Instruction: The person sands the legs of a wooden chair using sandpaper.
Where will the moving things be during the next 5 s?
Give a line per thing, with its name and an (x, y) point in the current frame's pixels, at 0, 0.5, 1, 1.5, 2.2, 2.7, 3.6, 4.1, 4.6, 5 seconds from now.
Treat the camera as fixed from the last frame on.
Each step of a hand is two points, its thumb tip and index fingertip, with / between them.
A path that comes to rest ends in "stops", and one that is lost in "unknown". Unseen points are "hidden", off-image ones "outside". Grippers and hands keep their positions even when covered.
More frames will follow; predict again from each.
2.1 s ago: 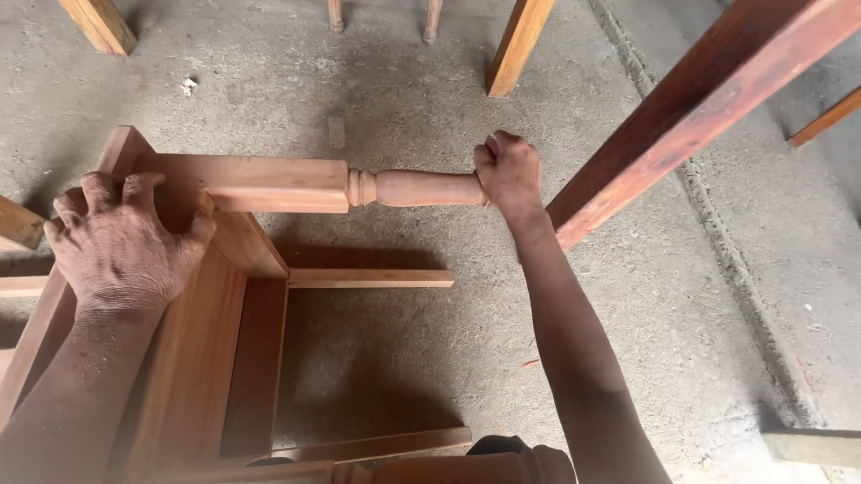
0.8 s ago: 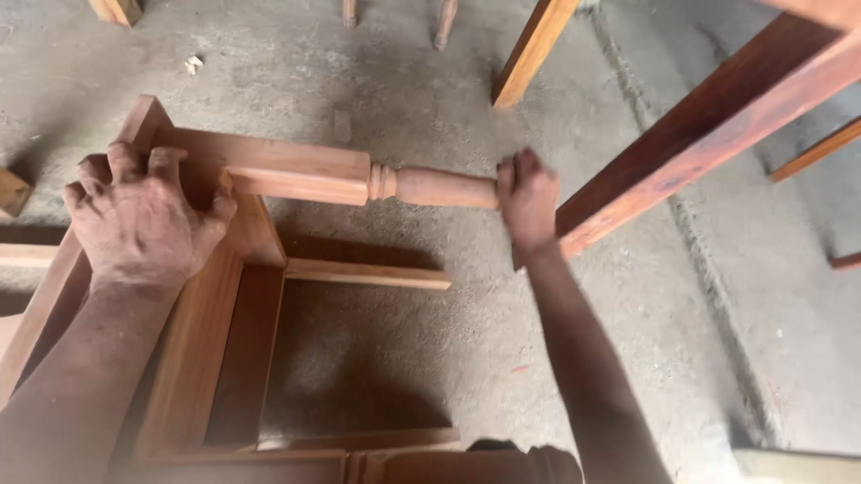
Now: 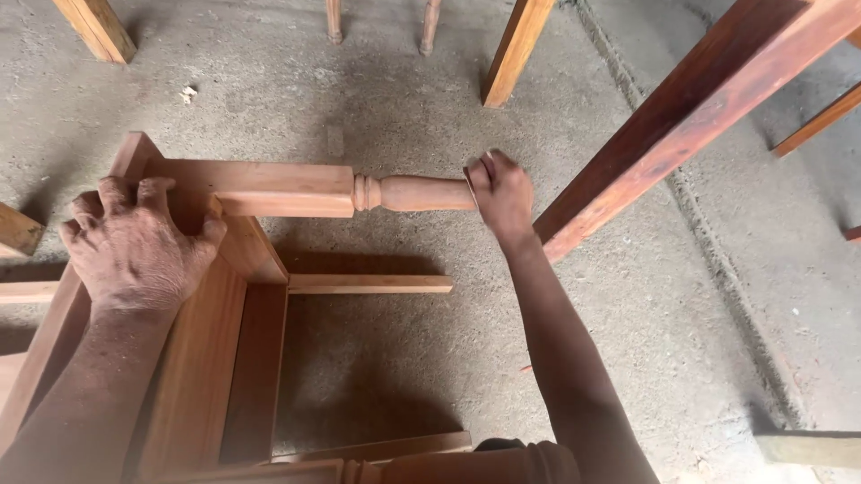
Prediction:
small piece of sandpaper: (484, 172) (494, 155) (508, 189) (504, 193) (503, 190) (507, 187) (492, 198) (502, 180) (533, 178) (512, 178)
right hand: (476, 160)/(479, 175) (479, 158)/(483, 167) (505, 168)/(502, 179) (488, 182)/(499, 187) (502, 166)/(506, 180) (504, 167)/(510, 179) (491, 175)/(499, 187) (496, 162)/(502, 180) (536, 136)/(536, 154) (501, 157)/(498, 165)

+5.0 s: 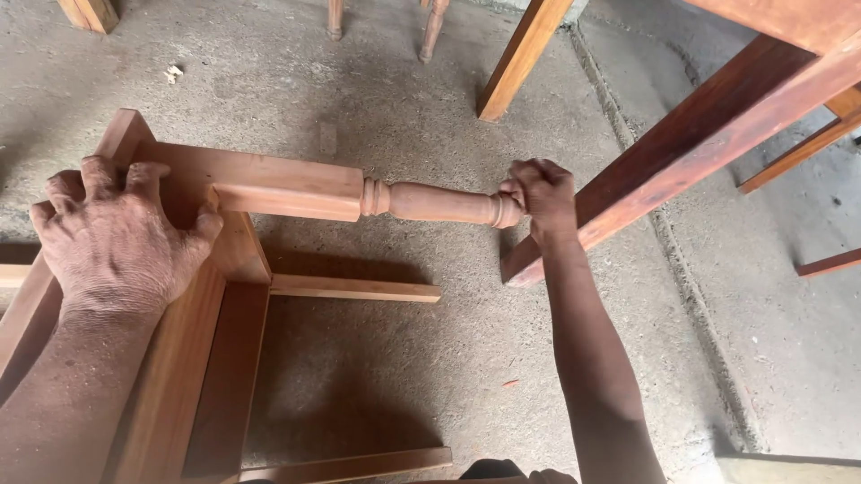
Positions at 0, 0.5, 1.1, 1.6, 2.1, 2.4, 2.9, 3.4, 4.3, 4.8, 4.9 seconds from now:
small piece of sandpaper: (522, 192) (506, 199) (508, 195) (514, 183) (507, 186) (504, 189) (511, 178) (534, 193) (507, 209) stops
left hand: (207, 213)/(141, 179) (207, 216)/(140, 175) (209, 200)/(137, 176) (205, 189)/(136, 169) (201, 191)/(134, 175) (203, 195)/(144, 175) (205, 197)/(148, 178) (200, 189)/(142, 176) (207, 205)/(143, 181) (207, 209)/(139, 187) (201, 199)/(128, 159)
right hand: (513, 171)/(509, 178) (501, 176)/(509, 190) (501, 174)/(505, 189) (512, 165)/(507, 175) (493, 176)/(500, 188) (493, 183)/(501, 193) (503, 162)/(510, 176) (529, 161)/(528, 174) (503, 196)/(511, 217) (499, 194)/(508, 213) (497, 205)/(509, 221)

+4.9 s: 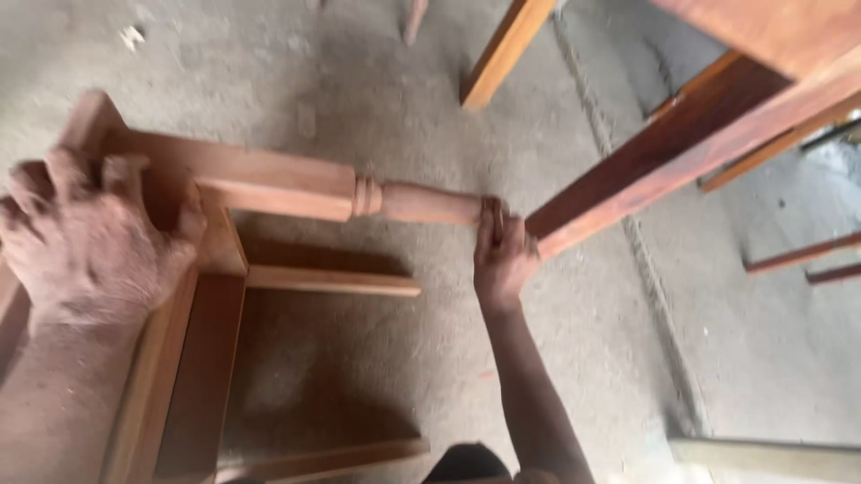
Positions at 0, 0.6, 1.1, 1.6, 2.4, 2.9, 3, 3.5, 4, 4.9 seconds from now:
small piece of sandpaper: (496, 218) (494, 229) (498, 224) (500, 210) (524, 206) (530, 204) (524, 225) (519, 193) (490, 189) (501, 193)
left hand: (190, 201)/(109, 156) (190, 212)/(115, 176) (193, 208)/(110, 161) (192, 210)/(113, 183) (202, 207)/(126, 174) (201, 200)/(127, 163) (201, 203)/(129, 163) (201, 205)/(126, 162) (195, 204)/(119, 160) (200, 205)/(137, 179)
right hand: (492, 213)/(503, 228) (489, 218)/(498, 227) (495, 215)/(504, 225) (493, 194)/(497, 209) (514, 196)/(517, 201) (515, 199)/(514, 206) (519, 209)/(522, 222) (513, 185)/(509, 191) (495, 171)/(485, 173) (495, 180)/(502, 185)

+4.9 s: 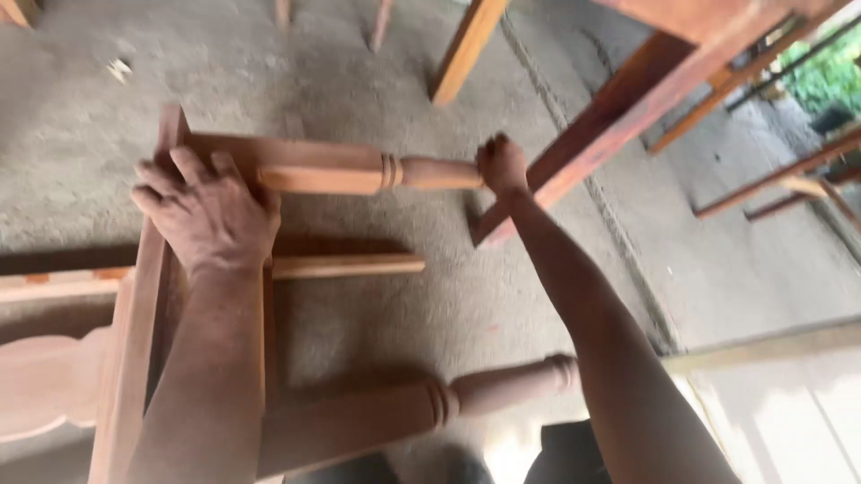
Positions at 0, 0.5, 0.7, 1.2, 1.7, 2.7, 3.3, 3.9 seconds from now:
left hand: (262, 184)/(206, 168) (277, 209)/(225, 172) (337, 301)/(274, 260) (527, 329)/(507, 333) (520, 318)/(512, 323) (240, 318)/(179, 324) (236, 317)/(164, 323) (231, 328)/(156, 344)
right hand: (480, 148)/(485, 151) (473, 152)/(474, 155) (478, 153)/(479, 157) (461, 151)/(465, 161) (477, 152)/(476, 160) (472, 137)/(474, 142) (479, 142)/(483, 149) (468, 138)/(472, 144)

